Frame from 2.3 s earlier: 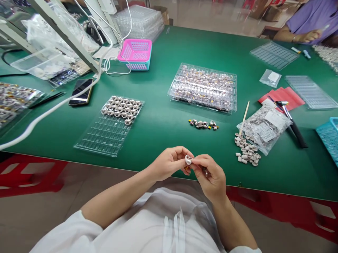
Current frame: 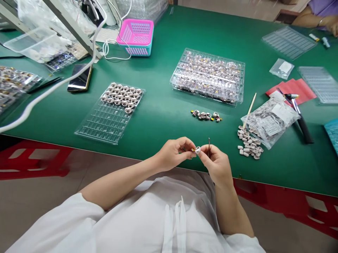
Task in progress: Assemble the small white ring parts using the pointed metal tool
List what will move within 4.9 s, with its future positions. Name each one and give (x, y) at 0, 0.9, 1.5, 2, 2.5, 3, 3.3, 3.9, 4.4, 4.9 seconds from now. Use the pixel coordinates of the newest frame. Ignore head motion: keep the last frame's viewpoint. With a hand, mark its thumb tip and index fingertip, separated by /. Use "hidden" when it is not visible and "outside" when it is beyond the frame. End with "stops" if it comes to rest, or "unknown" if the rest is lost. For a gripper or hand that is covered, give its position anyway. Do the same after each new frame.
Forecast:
white ring part: (198, 150) (195, 150) (196, 149) (198, 150) (196, 153) (194, 155) (195, 152) (191, 149) stops
pointed metal tweezers: (209, 148) (204, 149) (206, 160) (199, 172) (195, 175) (195, 175) (214, 176) (237, 161) (221, 163) (221, 164)
left hand: (196, 156)/(195, 151) (192, 155)/(193, 152) (195, 156)/(194, 151) (193, 149)/(195, 147) (195, 154)/(197, 156) (199, 156)/(197, 157) (201, 153)/(199, 153) (195, 150)/(194, 148) (192, 148)/(193, 146) (191, 149)/(192, 145)
right hand: (198, 151)/(199, 154) (196, 152)/(194, 155) (198, 157)/(195, 156) (202, 161)/(195, 156) (200, 162)/(192, 156) (200, 164)/(190, 158) (206, 164)/(204, 155) (244, 159)/(221, 154) (212, 162)/(213, 157) (210, 161)/(212, 157)

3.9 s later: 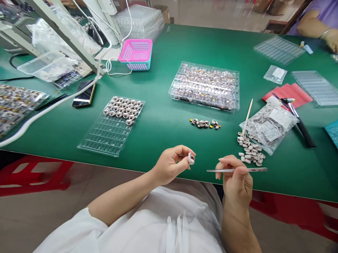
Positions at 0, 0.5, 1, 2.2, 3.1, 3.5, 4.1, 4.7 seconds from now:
pointed metal tweezers: (237, 170) (221, 173) (221, 174) (218, 179) (213, 174) (219, 166) (221, 166) (207, 161)
right hand: (244, 169)/(221, 163) (212, 172)/(213, 167) (210, 171)/(211, 167) (207, 175)/(206, 174) (208, 173)/(208, 171) (210, 165)/(210, 162) (223, 163)/(212, 166) (195, 162)/(196, 159)

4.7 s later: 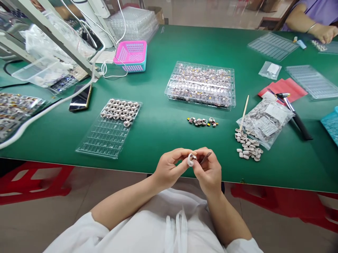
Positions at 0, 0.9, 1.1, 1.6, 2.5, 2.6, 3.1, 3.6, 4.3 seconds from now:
white ring part: (191, 160) (193, 164) (193, 162) (190, 154) (193, 155) (193, 153) (193, 152) (192, 157) (198, 161)
pointed metal tweezers: (205, 158) (205, 158) (204, 157) (215, 156) (207, 156) (206, 154) (206, 153) (207, 155) (213, 157)
left hand: (193, 160)/(196, 158) (193, 163)/(202, 158) (193, 163)/(200, 159) (193, 153)/(195, 151) (196, 153)/(195, 151) (196, 152)/(195, 149) (194, 153)/(193, 148) unknown
right hand: (193, 160)/(194, 156) (195, 161)/(195, 161) (195, 159)/(195, 160) (202, 160)/(200, 154) (197, 157)/(195, 160) (198, 157)/(196, 159) (198, 154)/(196, 156) (201, 156)/(198, 158) (202, 160)/(202, 161)

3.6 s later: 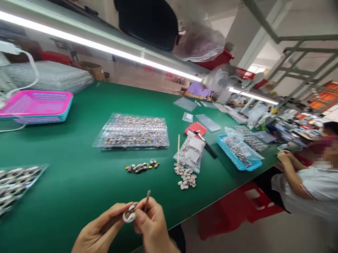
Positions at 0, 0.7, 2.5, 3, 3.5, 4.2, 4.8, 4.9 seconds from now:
white ring part: (129, 215) (136, 216) hidden hidden (136, 207) (129, 214) stops
pointed metal tweezers: (146, 204) (152, 203) hidden hidden (165, 200) (144, 237) (141, 242) (142, 244)

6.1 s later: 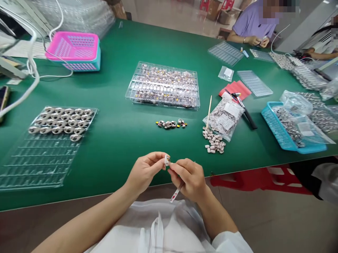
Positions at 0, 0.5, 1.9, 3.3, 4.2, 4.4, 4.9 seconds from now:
white ring part: (167, 161) (165, 153) (158, 152) (160, 156) (164, 165) stops
pointed metal tweezers: (176, 193) (217, 144) (178, 165) hidden (189, 166) stops
small white cap: hidden (212, 142) (166, 162) stops
left hand: (167, 159)/(168, 160) (166, 153)/(167, 156) (160, 150)/(163, 154) (161, 155)/(162, 154) (162, 163)/(166, 160) (163, 164)/(166, 160) (163, 166)/(167, 160)
right hand: (173, 171)/(169, 167) (213, 143)/(212, 142) (170, 165)/(168, 159) (165, 166)/(167, 164) (169, 166)/(169, 162) stops

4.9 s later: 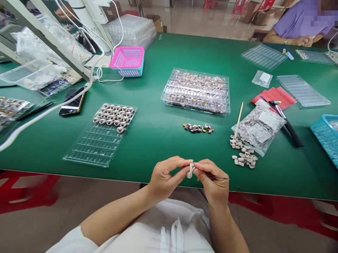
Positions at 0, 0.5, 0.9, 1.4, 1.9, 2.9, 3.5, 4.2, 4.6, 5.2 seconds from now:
white ring part: (190, 171) (191, 171) (193, 169) (193, 169) (188, 177) (192, 186) (197, 191) (194, 176) (189, 172) (182, 176)
pointed metal tweezers: (218, 178) (210, 175) (209, 177) (209, 180) (209, 183) (200, 191) (218, 206) (201, 184) (198, 187) (191, 194)
small white cap: (193, 167) (192, 166) (194, 166) (193, 165) (190, 173) (194, 181) (192, 186) hidden hidden (184, 173)
left hand: (190, 169)/(194, 165) (189, 169)/(196, 165) (188, 170)/(198, 162) (189, 170)/(196, 165) (190, 173)/(191, 168) (193, 181)/(192, 171) (195, 203)/(202, 176) (192, 199)/(197, 168) (185, 174)/(187, 173) (186, 170)/(185, 176)
right hand: (195, 171)/(195, 168) (194, 169)/(192, 163) (196, 168)/(192, 163) (194, 169)/(190, 165) (192, 177)/(191, 170) (192, 185)/(186, 175) (191, 189)/(186, 187) (190, 174)/(188, 175) (188, 172)/(183, 164) (186, 177)/(181, 166)

